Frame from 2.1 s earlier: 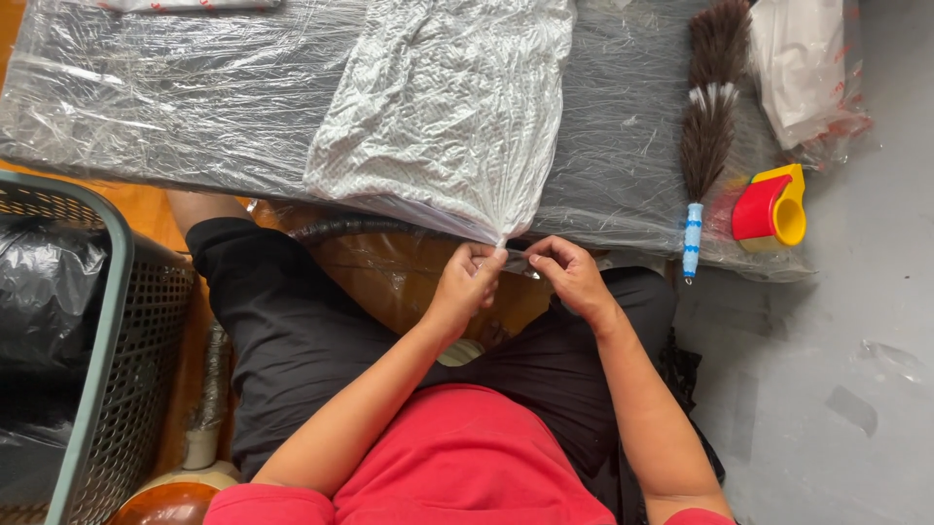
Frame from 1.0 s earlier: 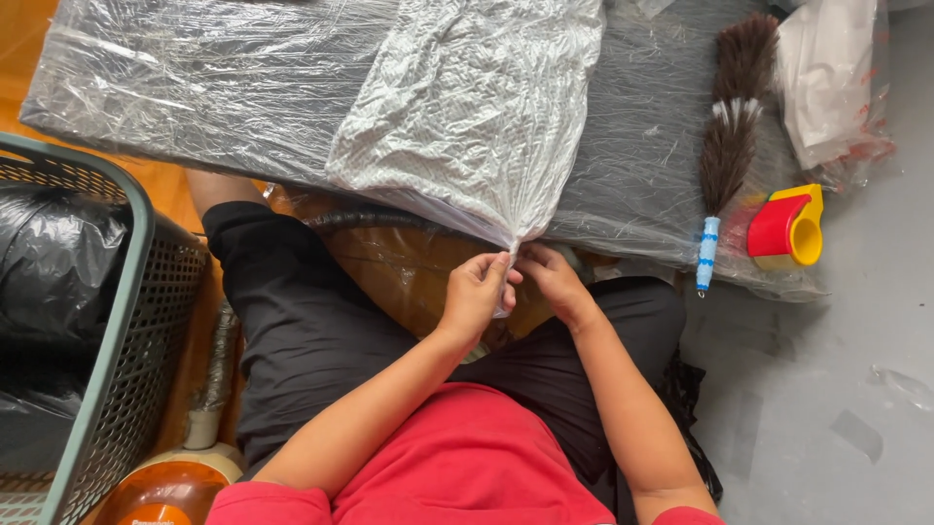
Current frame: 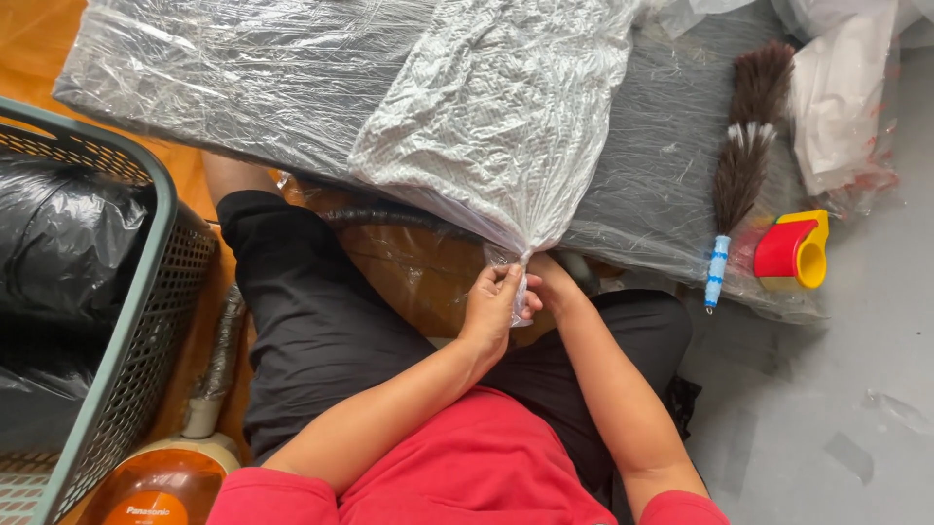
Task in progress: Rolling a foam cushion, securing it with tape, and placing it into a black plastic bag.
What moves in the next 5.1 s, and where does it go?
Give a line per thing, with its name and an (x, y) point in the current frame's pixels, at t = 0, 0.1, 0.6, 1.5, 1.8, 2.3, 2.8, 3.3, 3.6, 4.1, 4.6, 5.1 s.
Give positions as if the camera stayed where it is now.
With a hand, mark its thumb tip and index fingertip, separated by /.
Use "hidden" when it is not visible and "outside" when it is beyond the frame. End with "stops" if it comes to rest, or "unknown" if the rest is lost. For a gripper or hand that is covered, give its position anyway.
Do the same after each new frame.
white foam cushion in clear plastic: (499, 105) (503, 102) (506, 97) (505, 98) (510, 104) (517, 112) (509, 111) (512, 115) (507, 113) (507, 102) (510, 104) (513, 108)
strip of clear tape: (501, 257) (501, 256) (516, 259) (551, 266) (568, 273) (556, 290) (577, 307) (567, 305) (555, 294) (493, 262) (481, 268) (467, 263)
left hand: (516, 265)/(516, 271) (517, 265)/(516, 271) (516, 268)/(519, 272) (526, 275)/(530, 269) (529, 279)/(536, 273) (529, 274)/(533, 273) (541, 274)/(534, 278) (538, 275)/(534, 282) (531, 275)/(531, 281) (526, 274)/(527, 284) (524, 274)/(529, 274) (499, 281)/(520, 274)
right hand: (527, 272)/(516, 278) (535, 277)/(526, 285) (445, 256)/(450, 248) (572, 264)/(563, 264) (602, 275)/(594, 278) (589, 309)/(581, 296) (667, 311)/(634, 291) (595, 330)/(589, 321) (563, 302)/(557, 297) (503, 272)/(502, 264) (514, 282)/(512, 282) (490, 298)/(500, 259)

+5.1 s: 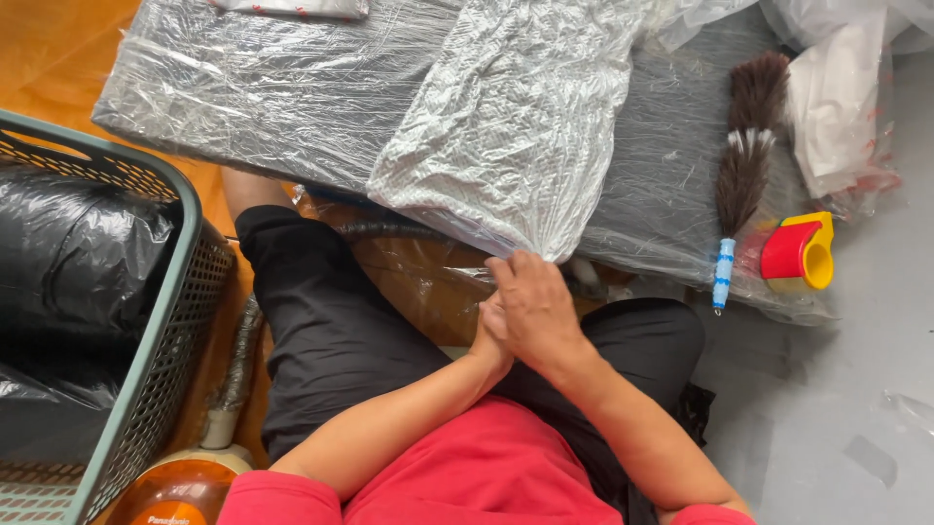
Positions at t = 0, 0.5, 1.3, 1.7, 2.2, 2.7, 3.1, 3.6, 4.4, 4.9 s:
strip of clear tape: (470, 273) (486, 270) (563, 288) (564, 288) (554, 291) (565, 296) (575, 302) (583, 304) stops
left hand: (503, 288)/(523, 280) (530, 285)/(528, 269) (535, 290)/(537, 276) (534, 287)/(541, 276) (549, 288)/(543, 281) (545, 280)/(545, 283) stops
right hand: (494, 306)/(501, 267) (505, 285)/(497, 255) (589, 296)/(585, 281) (596, 293)/(592, 281) (558, 290)/(556, 281) (599, 302)/(591, 297) (608, 307)/(599, 296) (613, 316)/(605, 303) (613, 318)/(614, 309) (616, 319)/(614, 314)

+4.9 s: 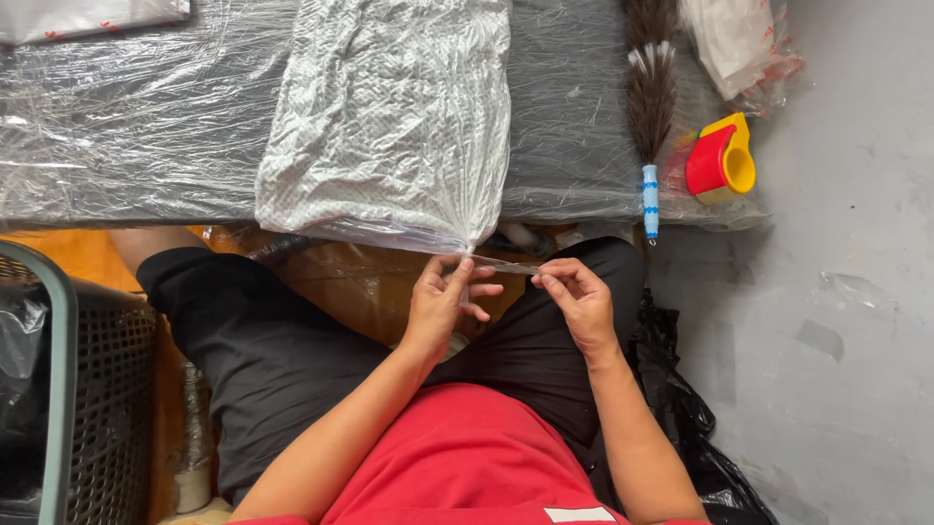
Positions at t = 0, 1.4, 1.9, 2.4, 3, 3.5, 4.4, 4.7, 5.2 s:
strip of clear tape: (506, 265) (514, 269) (508, 267) (499, 267) (499, 269) (491, 262) (445, 261) (444, 259) (425, 268)
right hand: (546, 277)/(543, 272) (585, 277)/(603, 245) (553, 269)/(552, 259) (533, 280)/(528, 270) (539, 267)/(540, 290) (544, 268)/(524, 253) (438, 260)/(432, 267) (433, 253)/(428, 266) (487, 258)/(478, 258)

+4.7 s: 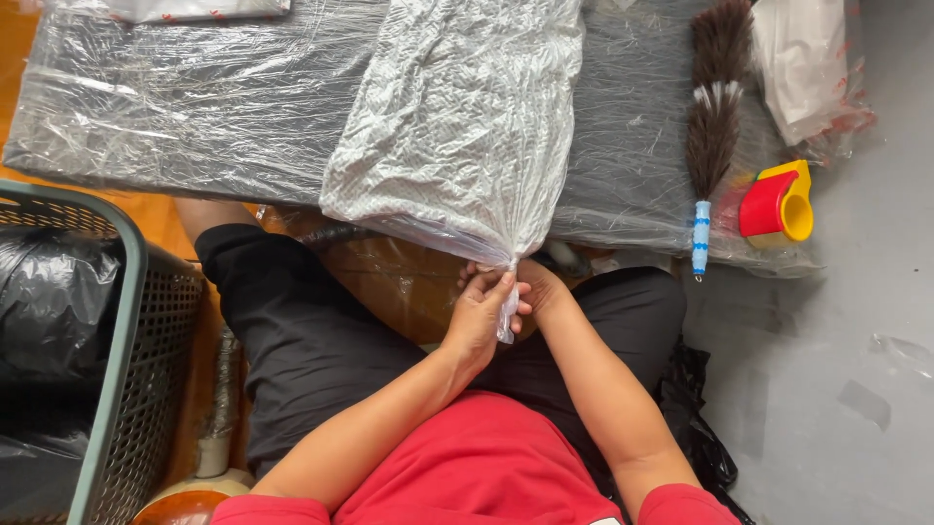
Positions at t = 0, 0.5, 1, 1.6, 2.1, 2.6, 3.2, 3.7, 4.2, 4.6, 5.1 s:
white foam cushion in clear plastic: (463, 114) (465, 108) (469, 93) (485, 89) (485, 81) (481, 81) (477, 78) (482, 69) (500, 69) (497, 76) (500, 80)
strip of clear tape: (493, 268) (475, 274) (455, 281) hidden hidden hidden hidden hidden hidden hidden hidden
left hand: (509, 272)/(508, 276) (508, 274)/(505, 278) (497, 276)/(501, 277) (505, 271)/(509, 267) (501, 259)/(507, 267) (500, 254)/(507, 262) (497, 248)/(498, 262) (478, 275)/(510, 249) (517, 211)/(548, 190) (527, 211)/(533, 201) (521, 226)/(527, 190)
right hand: (483, 261)/(476, 273) (539, 274)/(529, 273) (475, 275)/(485, 271) (527, 285)/(520, 268) (528, 277)/(525, 272) (528, 263)/(528, 262) (514, 258)/(519, 257) (534, 243)/(539, 238) (556, 239)/(562, 226) (517, 232)/(544, 197) (531, 207)/(541, 169)

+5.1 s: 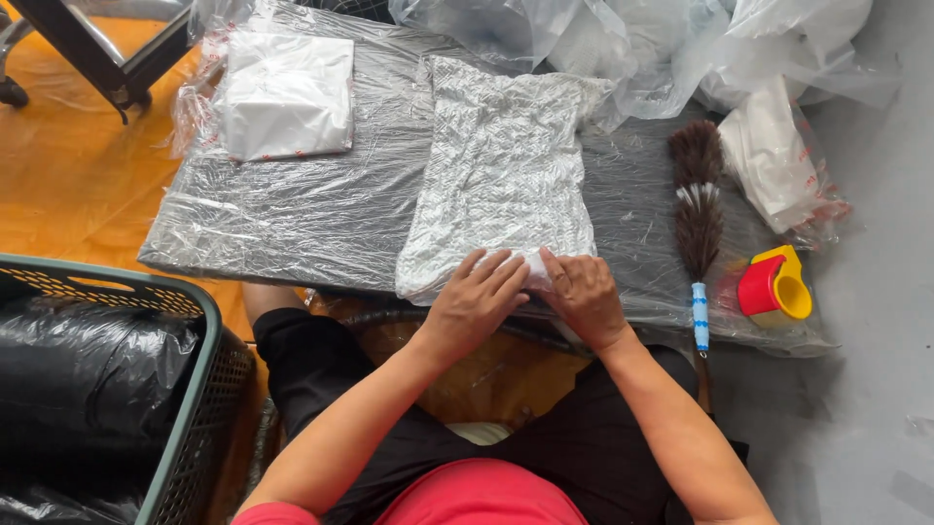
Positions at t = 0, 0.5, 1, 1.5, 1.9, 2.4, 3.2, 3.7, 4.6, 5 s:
white foam cushion in clear plastic: (499, 182) (511, 190) (521, 211) (513, 215) (513, 203) (515, 196) (520, 224) (525, 222) (518, 211) (526, 210)
left hand: (524, 291)/(525, 261) (468, 257)/(449, 252) (476, 269)/(463, 246) (512, 329)/(512, 267) (520, 306)/(492, 272) (525, 274)/(494, 263) (538, 334)/(539, 258) (537, 311)/(532, 255) (545, 295)/(527, 249) (555, 282)/(523, 243)
right hand: (536, 279)/(540, 247) (540, 277)/(544, 246) (549, 317)/(552, 288) (552, 313)/(547, 288) (552, 306)/(554, 277) (549, 259)/(549, 258) (539, 258)/(537, 263) (555, 262)/(563, 259) (555, 307)/(571, 238) (568, 228)/(572, 242)

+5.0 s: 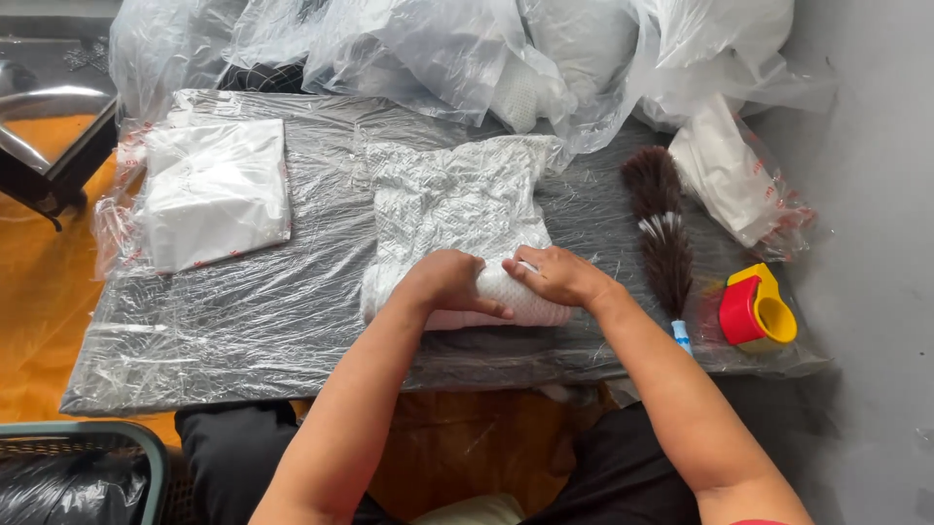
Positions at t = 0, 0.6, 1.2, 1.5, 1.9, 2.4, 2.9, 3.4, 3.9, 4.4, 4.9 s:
white foam cushion in clear plastic: (464, 251) (464, 244) (462, 244) (464, 245) (463, 249) (468, 291) (474, 273) (475, 271) (482, 292) (481, 297) (478, 272)
left hand: (506, 319)/(471, 282) (508, 297)/(476, 278) (510, 283)/(473, 240) (452, 304)/(415, 232) (441, 306)/(405, 254) (433, 325)/(406, 309) (438, 258)/(414, 280) (493, 312)/(477, 241) (495, 329)/(477, 269) (489, 296)/(466, 268) (485, 223)/(468, 204)
right hand: (507, 262)/(518, 274) (506, 248)/(526, 249) (504, 246)/(519, 254) (503, 241)/(519, 250) (505, 239)/(523, 245) (511, 266)/(525, 297) (495, 242)/(527, 257) (494, 236)/(519, 254) (494, 314)/(513, 254) (492, 261)/(500, 262) (490, 212)/(487, 219)

